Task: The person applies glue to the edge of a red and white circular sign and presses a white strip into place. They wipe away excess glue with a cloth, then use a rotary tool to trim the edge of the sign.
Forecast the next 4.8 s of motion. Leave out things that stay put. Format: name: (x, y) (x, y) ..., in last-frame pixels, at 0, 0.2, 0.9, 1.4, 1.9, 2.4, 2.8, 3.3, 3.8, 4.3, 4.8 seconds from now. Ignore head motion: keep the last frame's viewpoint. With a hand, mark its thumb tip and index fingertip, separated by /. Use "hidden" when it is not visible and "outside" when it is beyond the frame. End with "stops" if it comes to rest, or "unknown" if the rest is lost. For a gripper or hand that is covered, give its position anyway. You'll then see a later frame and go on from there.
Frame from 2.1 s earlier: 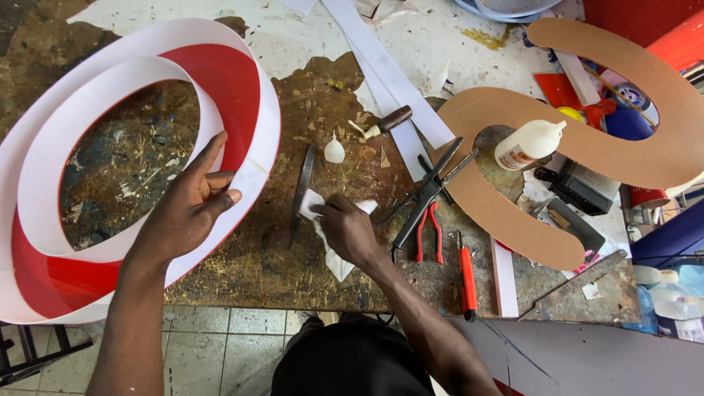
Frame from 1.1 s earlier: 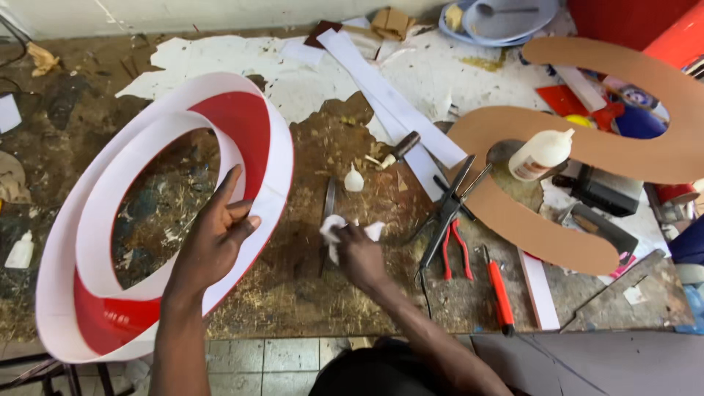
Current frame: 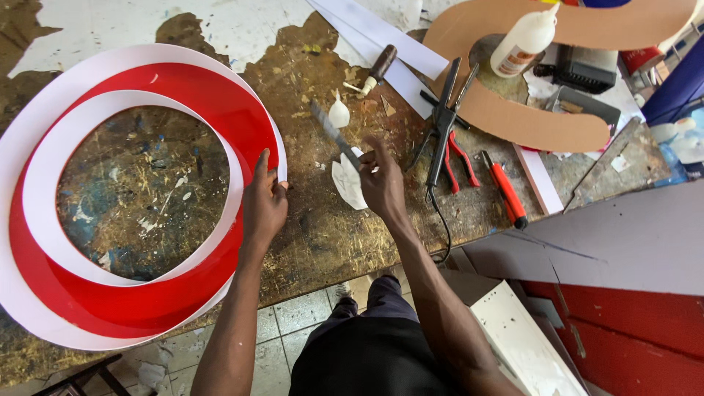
red and white letter O sign: (240, 126) (248, 126) (249, 127) (251, 121) (251, 127) (251, 128) (249, 128) (249, 103) (253, 97) (242, 94) (241, 103)
flat metal file: (339, 141) (357, 133) (283, 155) (288, 133) (289, 128) (289, 143) (296, 159) (312, 136) (320, 126) (303, 122) (297, 144)
left hand: (282, 186)/(266, 152) (287, 183)/(276, 162) (281, 182)/(280, 168) (282, 177)/(283, 161) (280, 179)/(283, 169) (280, 180)/(286, 169) (286, 180)/(282, 165) (282, 172)/(281, 151) (289, 175)/(284, 152) (275, 170)/(274, 145) (280, 179)/(279, 153)
right hand: (363, 169)/(364, 139) (369, 184)/(363, 158) (288, 202)/(282, 185) (292, 188)/(286, 172) (287, 191)/(280, 172) (293, 194)/(290, 178) (300, 206)/(296, 191) (295, 205)/(296, 177) (293, 196)/(298, 160) (283, 204)/(288, 161) (288, 216)/(287, 180)

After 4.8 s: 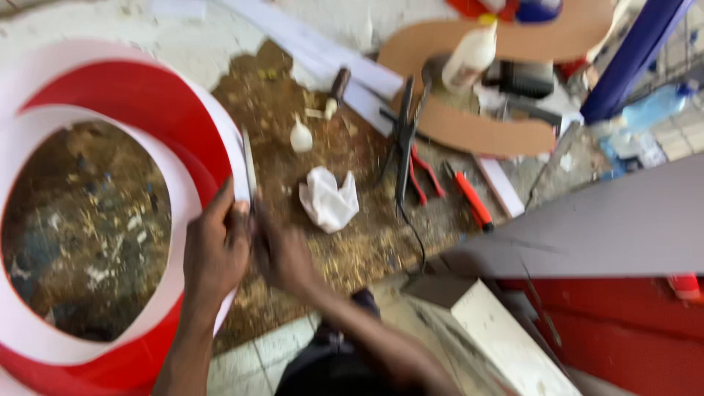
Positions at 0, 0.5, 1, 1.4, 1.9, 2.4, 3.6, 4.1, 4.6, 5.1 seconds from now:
red and white letter O sign: (189, 126) (186, 114) (188, 125) (178, 108) (182, 112) (182, 108) (172, 105) (163, 107) (175, 124) (173, 131)
flat metal file: (250, 174) (241, 157) (244, 160) (228, 159) (237, 180) (248, 175) (244, 167) (256, 164) (254, 193) (250, 202)
left hand: (240, 203)/(236, 175) (231, 196)/(231, 167) (229, 200)/(234, 164) (231, 184)/(233, 159) (234, 192)/(232, 160) (233, 186)/(234, 152) (209, 196)/(209, 161) (202, 228)/(199, 188) (209, 272)/(209, 230) (193, 285)/(204, 226)
right hand: (252, 240)/(249, 202) (253, 229)/(245, 189) (254, 227)/(249, 188) (250, 233)/(238, 196) (255, 255)/(248, 208) (246, 238)/(241, 207) (253, 235)/(256, 198) (270, 209)/(267, 178) (247, 220)/(233, 216) (238, 234)/(224, 225)

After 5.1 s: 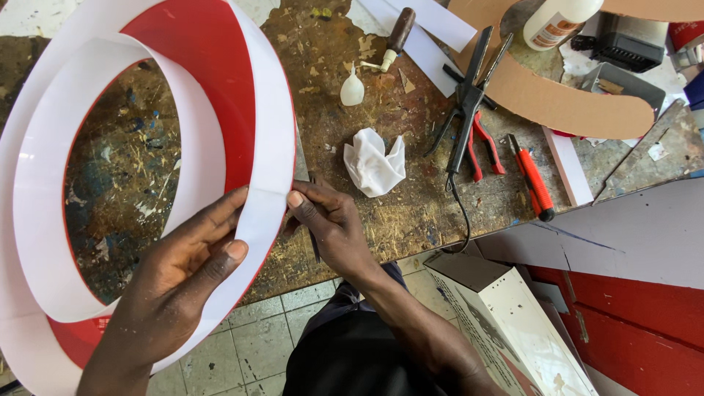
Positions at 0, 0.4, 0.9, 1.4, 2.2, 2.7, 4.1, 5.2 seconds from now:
red and white letter O sign: (231, 82) (239, 84) (271, 108) (274, 108) (277, 114) (277, 114) (271, 98) (216, 35)
flat metal file: (301, 167) (304, 143) (325, 163) (316, 159) (314, 148) (313, 148) (314, 165) (351, 145)
left hand: (243, 249)/(255, 189) (270, 239)/(271, 177) (312, 182)/(307, 151) (307, 172)/(307, 155) (302, 175)/(305, 158) (303, 170)/(307, 154) (301, 169)/(305, 155) (275, 164)/(281, 147)
right hand: (288, 200)/(273, 188) (294, 189)/(280, 176) (332, 192)/(325, 175) (309, 198)/(312, 177) (306, 189)/(310, 166) (311, 185)/(310, 166) (307, 200)/(298, 200) (361, 179)/(357, 159)

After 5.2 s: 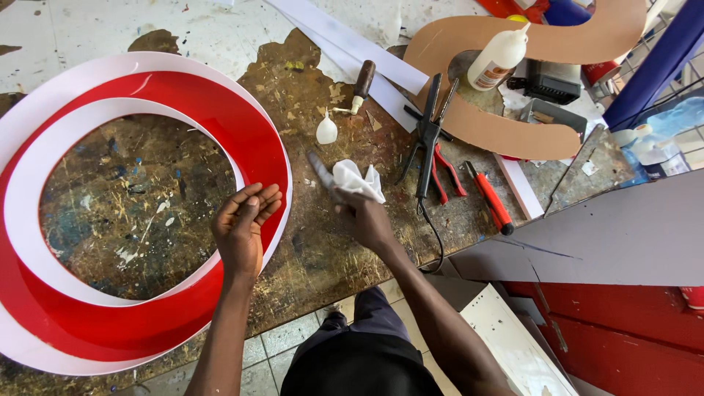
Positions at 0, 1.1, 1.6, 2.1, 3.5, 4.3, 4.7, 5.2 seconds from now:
flat metal file: (327, 179) (342, 191) stops
teal heat gun: hidden hidden outside outside outside (106, 148) (265, 144) (319, 187)
left hand: (258, 201)/(262, 185) (283, 204)/(279, 188) (280, 277)/(221, 210) outside outside (44, 388)/(56, 368) (222, 300)/(205, 276) (322, 302)/(300, 297)
right hand: (338, 210)/(333, 192) (292, 208)/(266, 202) (186, 201)/(166, 156) outside outside (52, 286)/outside (205, 267)/(165, 206) (313, 273)/(299, 247)

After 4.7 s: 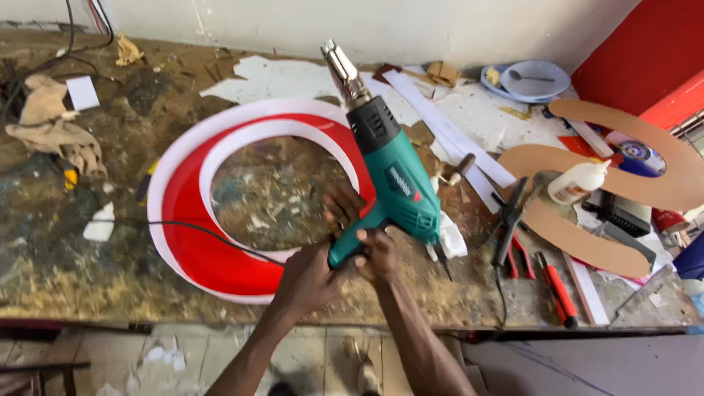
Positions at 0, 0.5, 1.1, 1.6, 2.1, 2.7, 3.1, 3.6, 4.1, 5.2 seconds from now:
red and white letter O sign: (347, 145) (347, 145) (377, 168) (345, 127) (349, 124) (344, 121) (343, 126) (342, 120) (346, 130) (341, 129)
teal heat gun: (396, 178) (413, 228) (408, 261) (393, 255) (389, 240) (391, 234) (397, 234) (399, 228) (393, 235) (395, 234)
left hand: (359, 255)/(341, 242) (414, 299)/(391, 294) (328, 284)/(339, 268) (276, 226)/(276, 212) (325, 221)/(312, 196) (311, 216)/(312, 197) (314, 220)/(314, 196) (320, 215)/(314, 192) (312, 215)/(313, 201) (311, 216)/(315, 199)
right hand: (358, 228)/(341, 185) (403, 282)/(409, 250) (401, 293)/(402, 294) (390, 292)/(391, 288) (403, 272)/(404, 268) (401, 270)/(400, 261) (400, 262)/(400, 257) (401, 259)/(404, 254) (402, 269)/(397, 260) (398, 263)/(400, 249)

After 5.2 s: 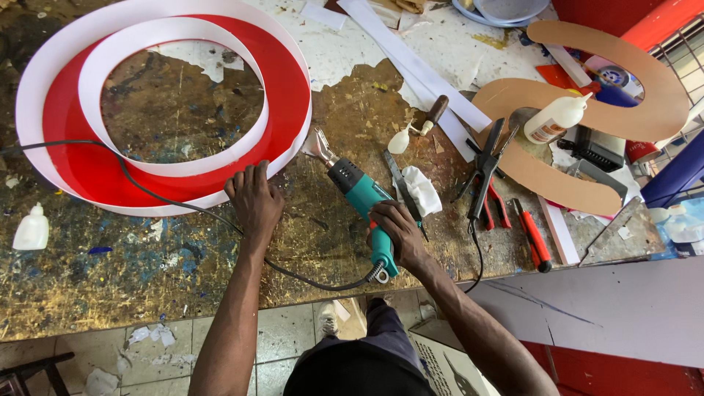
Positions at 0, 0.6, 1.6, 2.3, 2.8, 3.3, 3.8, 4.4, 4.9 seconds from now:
left hand: (266, 184)/(267, 164) (265, 182)/(268, 164) (236, 185)/(238, 187) (261, 174)/(256, 177) (262, 176)/(256, 174) (262, 175)/(256, 172) (260, 176)/(254, 168) (262, 176)/(257, 172) (249, 179)/(252, 167)
right hand: (367, 231)/(368, 216) (362, 238)/(360, 225) (370, 231)/(368, 220) (370, 233)/(363, 228) (369, 234)/(360, 228) (366, 241)/(357, 234) (367, 230)/(360, 225) stops

